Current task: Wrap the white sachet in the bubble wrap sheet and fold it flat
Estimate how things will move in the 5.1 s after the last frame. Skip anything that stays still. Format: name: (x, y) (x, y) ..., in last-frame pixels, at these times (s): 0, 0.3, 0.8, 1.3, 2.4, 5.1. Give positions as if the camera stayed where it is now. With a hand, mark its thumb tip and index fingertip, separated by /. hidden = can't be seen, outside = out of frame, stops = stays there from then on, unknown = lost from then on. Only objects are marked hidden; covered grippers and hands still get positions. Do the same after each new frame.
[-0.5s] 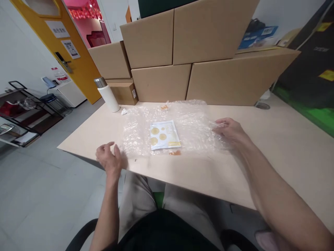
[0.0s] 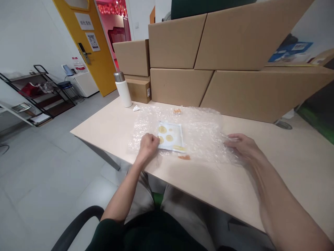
white sachet with yellow circles: (171, 137) (146, 134) (146, 134) (157, 136) (178, 135) (188, 144)
clear bubble wrap sheet: (180, 134) (181, 135) (180, 137) (183, 134) (197, 134) (187, 152)
left hand: (154, 137)/(154, 143) (133, 137)/(133, 142) (133, 137)/(130, 135) (153, 123)/(156, 128) (175, 125)/(175, 121) (166, 125)/(173, 129)
right hand: (223, 142)/(228, 137) (223, 143)/(229, 139) (149, 141)/(147, 136) (159, 127)/(153, 130) unknown

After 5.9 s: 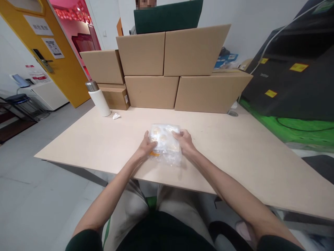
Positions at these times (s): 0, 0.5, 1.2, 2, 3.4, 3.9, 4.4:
white sachet with yellow circles: (165, 138) (164, 140) (165, 141) (161, 139) (166, 134) (158, 128) (156, 134)
clear bubble wrap sheet: (166, 144) (166, 146) (166, 147) (165, 147) (165, 139) (159, 131) (162, 134)
left hand: (158, 141)/(149, 130) (161, 142)/(165, 138) (164, 154)/(163, 132) (166, 158)/(161, 131) (164, 143)/(167, 136) (135, 122)/(142, 120) (131, 133)/(126, 130)
right hand: (172, 131)/(177, 130) (164, 147)/(165, 132) (168, 154)/(166, 134) (162, 141)/(161, 130) (179, 130)/(178, 126) (183, 127)/(180, 123) (187, 127)/(190, 124)

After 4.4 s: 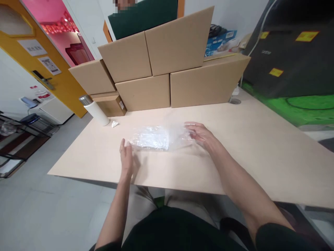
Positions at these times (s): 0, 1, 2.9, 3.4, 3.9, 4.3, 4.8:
white sachet with yellow circles: (152, 139) (158, 138) (137, 140) (134, 150) (129, 149) (128, 149) (121, 147)
clear bubble wrap sheet: (159, 137) (171, 153) (168, 140) (165, 144) (162, 146) (160, 146) (157, 146)
left hand: (128, 143)/(124, 139) (133, 162)/(138, 161) (133, 137)/(130, 141) (128, 152)/(124, 147) (123, 151)/(115, 144) (117, 154)/(119, 154) (108, 151)/(119, 147)
right hand: (183, 127)/(186, 124) (194, 127)/(193, 123) (183, 143)/(189, 148) (178, 144)/(177, 145) (130, 166)/(126, 153) (134, 161)/(130, 152) (126, 158)/(125, 155)

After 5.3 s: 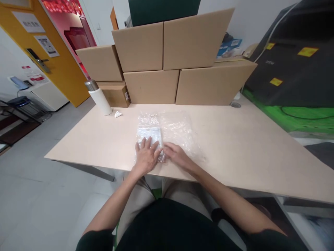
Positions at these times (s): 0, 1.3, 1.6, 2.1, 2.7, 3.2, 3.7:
white sachet with yellow circles: (150, 138) (176, 135) (176, 136) (176, 144) (167, 134) (167, 136) (168, 138)
clear bubble wrap sheet: (167, 137) (176, 134) (175, 134) (178, 150) (169, 138) (169, 141) (170, 144)
left hand: (160, 149)/(158, 142) (187, 150)/(189, 140) (182, 148)/(181, 135) (140, 127)/(165, 133) (165, 134)/(154, 122) (164, 151)/(160, 126) unknown
right hand: (162, 146)/(159, 144) (188, 127)/(188, 130) (175, 129)/(177, 126) (183, 134)/(182, 128) (171, 128)/(170, 119) (171, 150)/(169, 125) (172, 151)/(170, 125)

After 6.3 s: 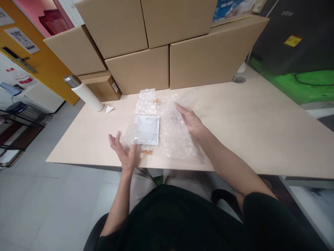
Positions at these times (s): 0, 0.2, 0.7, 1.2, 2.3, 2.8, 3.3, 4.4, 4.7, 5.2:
white sachet with yellow circles: (147, 130) (147, 130) (147, 130) (127, 135) (117, 135) (137, 126) (141, 129) (165, 116) (166, 117) (167, 122)
clear bubble wrap sheet: (163, 128) (159, 126) (156, 129) (160, 130) (153, 127) (158, 122) (158, 122) (164, 114) (166, 114) (167, 117)
left hand: (134, 142)/(119, 134) (112, 137)/(109, 138) (131, 138)/(129, 143) (111, 139)/(113, 144) (104, 141)/(104, 140) (138, 125)/(144, 131) (135, 130)/(134, 125) (169, 120)/(169, 113) (173, 126)/(173, 117) (171, 124)/(170, 114)
right hand: (174, 105)/(174, 106) (178, 103)/(183, 103) (183, 105)/(188, 106) (187, 108)/(190, 107) (121, 143)/(122, 142) (142, 126)/(139, 131) (145, 124)/(145, 130) (166, 120)/(169, 123) (183, 108)/(182, 109) (162, 113)/(168, 112)

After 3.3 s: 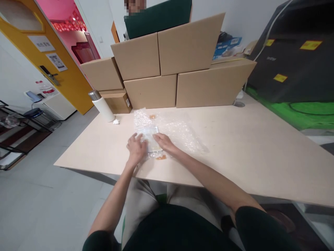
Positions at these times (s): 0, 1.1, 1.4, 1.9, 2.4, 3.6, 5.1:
white sachet with yellow circles: (150, 140) (173, 130) (173, 131) (174, 135) (177, 144) (171, 134) (170, 135)
clear bubble wrap sheet: (165, 135) (172, 128) (173, 128) (175, 131) (180, 149) (173, 138) (172, 136)
left hand: (144, 141)/(143, 136) (176, 134)/(177, 128) (180, 139)/(180, 131) (178, 137)/(177, 128) (151, 124)/(167, 130) (165, 151)/(162, 125) (173, 156)/(173, 135)
right hand: (153, 135)/(153, 141) (174, 134)/(176, 136) (190, 124)/(188, 125) (170, 126)/(176, 127) (183, 131)/(180, 127) (180, 148)/(178, 123) (184, 124)/(184, 122)

